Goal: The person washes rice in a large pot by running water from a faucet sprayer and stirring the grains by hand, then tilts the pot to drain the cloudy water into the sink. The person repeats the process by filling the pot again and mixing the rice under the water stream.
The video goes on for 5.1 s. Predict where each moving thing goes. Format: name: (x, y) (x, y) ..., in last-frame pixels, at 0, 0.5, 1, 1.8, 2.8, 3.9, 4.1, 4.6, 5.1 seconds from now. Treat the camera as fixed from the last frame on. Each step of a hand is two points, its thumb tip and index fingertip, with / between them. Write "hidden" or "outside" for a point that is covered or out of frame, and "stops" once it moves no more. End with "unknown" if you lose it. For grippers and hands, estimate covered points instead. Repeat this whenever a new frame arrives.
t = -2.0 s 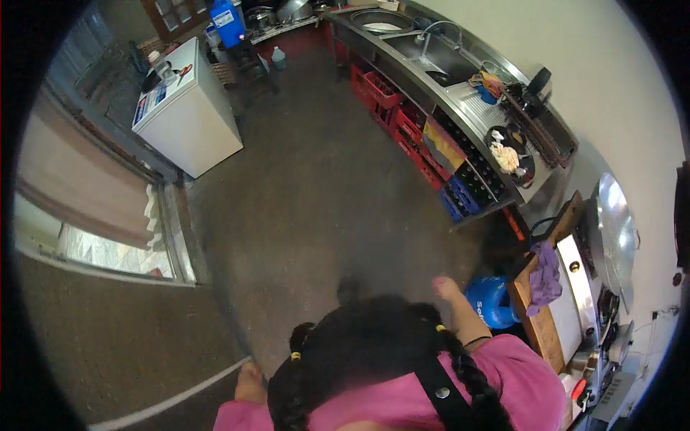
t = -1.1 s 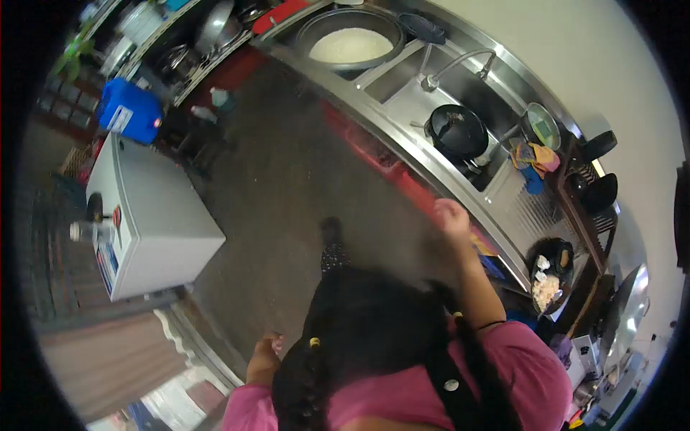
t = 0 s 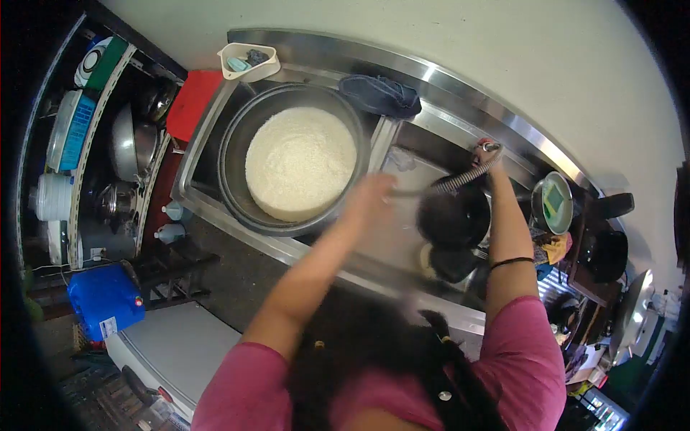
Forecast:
flexible chrome faucet sprayer: (379, 192) (342, 117) (349, 135) (350, 143) stops
left hand: (391, 200)/(395, 179) (340, 124)/(347, 110) (327, 119)/(345, 115) (269, 152)/(271, 125) (270, 163)/(273, 133) (269, 150)/(273, 139) (270, 149)/(273, 134) (281, 137)/(284, 142) (279, 133)/(285, 142)
right hand: (474, 146)/(477, 139) (472, 144)/(480, 137) (437, 148)/(458, 147) (344, 149)/(339, 140) (290, 163)/(303, 147) (287, 170)/(294, 158) (310, 151)/(318, 141) (270, 158)/(285, 149) (283, 155)/(297, 144)

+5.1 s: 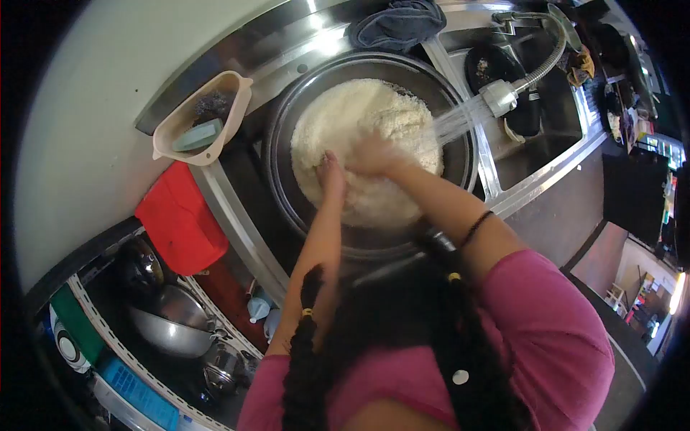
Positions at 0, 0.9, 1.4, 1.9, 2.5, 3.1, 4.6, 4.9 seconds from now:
white rice grains: (367, 152) (370, 152) (373, 153) (388, 158) (407, 165) (408, 170) (393, 180) (393, 180)
left hand: (325, 149)/(330, 152) (336, 147)/(330, 152) (364, 167)/(334, 149) (376, 160)/(373, 147) (422, 131)/(415, 129) (410, 157)/(406, 146) (260, 181)/(254, 162) (259, 185)/(254, 166)
right hand: (356, 163)/(355, 140) (384, 164)/(380, 150) (405, 174)/(390, 159) (425, 185)/(421, 177) (442, 205)/(438, 201) (450, 210)/(443, 199) (443, 211)/(443, 203) (443, 211)/(443, 203)

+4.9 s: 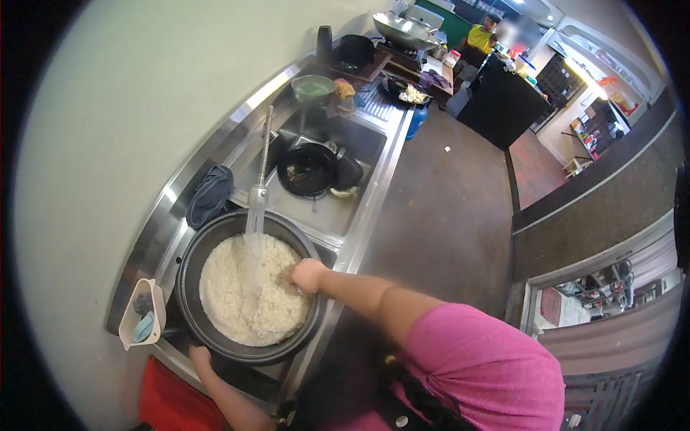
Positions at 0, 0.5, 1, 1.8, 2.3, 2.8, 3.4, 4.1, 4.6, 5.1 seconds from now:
white rice grains: (254, 289) (254, 289) (254, 289) (239, 294) (244, 288) (248, 286) (255, 282) (249, 283) (243, 282) (238, 287)
left hand: (199, 346)/(191, 337) (199, 345)/(193, 339) (193, 337)/(193, 335) (194, 328)/(190, 334) stops
right hand: (300, 284)/(298, 280) (300, 283)/(299, 281) (298, 276)/(296, 272) (260, 322)/(249, 298) (272, 311)/(266, 299) (264, 301)/(262, 295) (275, 262)/(276, 256) (286, 305)/(284, 298) (252, 273)/(245, 272) (222, 252)/(221, 245)

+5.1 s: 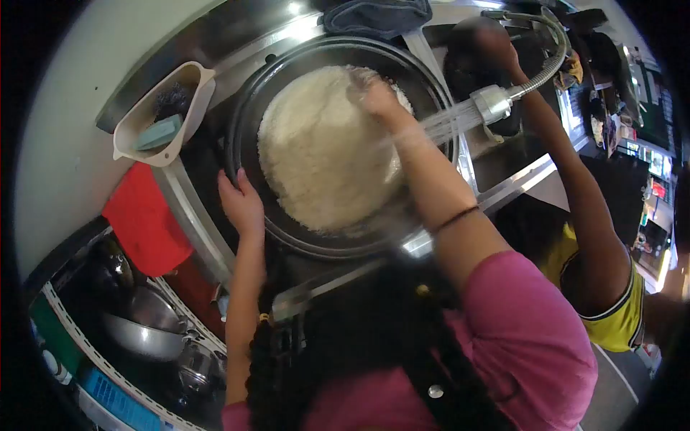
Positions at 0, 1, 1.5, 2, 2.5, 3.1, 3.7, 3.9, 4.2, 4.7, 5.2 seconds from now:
white rice grains: (334, 149) (335, 152) (334, 150) (331, 152) (331, 153) (333, 154) (332, 155) (334, 151) (330, 156) (332, 156) (335, 164)
right hand: (342, 87)/(345, 75) (329, 192)/(322, 172) (332, 192)/(327, 173) (307, 74)/(312, 78) (320, 180)/(311, 150) (317, 169)/(316, 154) (342, 164)/(337, 140) (330, 153)/(334, 141) (326, 143)/(334, 136) (264, 124)/(267, 119) (330, 227)/(314, 208)

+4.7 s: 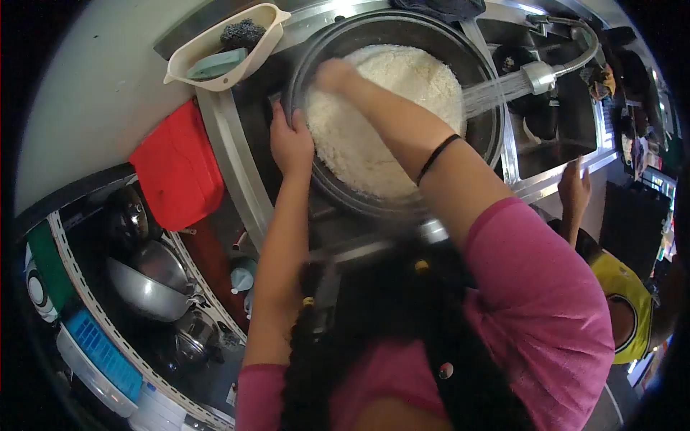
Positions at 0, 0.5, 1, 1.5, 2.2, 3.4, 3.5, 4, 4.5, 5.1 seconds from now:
right hand: (322, 80)/(324, 78) (375, 186)/(361, 165) (367, 148)/(366, 137) (364, 139)/(366, 131) (382, 168)/(367, 148) (417, 129)/(411, 138) (410, 134)/(397, 143) (428, 105)/(401, 97) (370, 105)/(382, 80) (376, 130)/(377, 126)

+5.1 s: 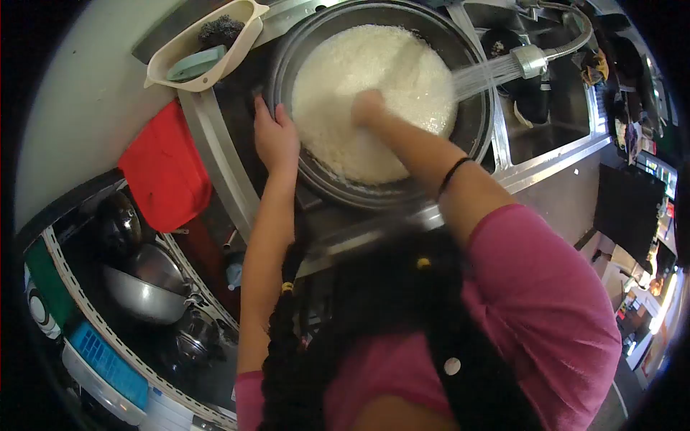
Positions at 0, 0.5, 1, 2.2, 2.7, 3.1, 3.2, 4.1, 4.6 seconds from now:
right hand: (363, 119)/(363, 115) (380, 111)/(379, 107) (298, 128)/(300, 124) (385, 123)/(390, 117) (364, 29)/(372, 27) (323, 114)/(328, 96) (337, 128)/(338, 105) (363, 120)/(363, 108) (365, 124)/(367, 117)

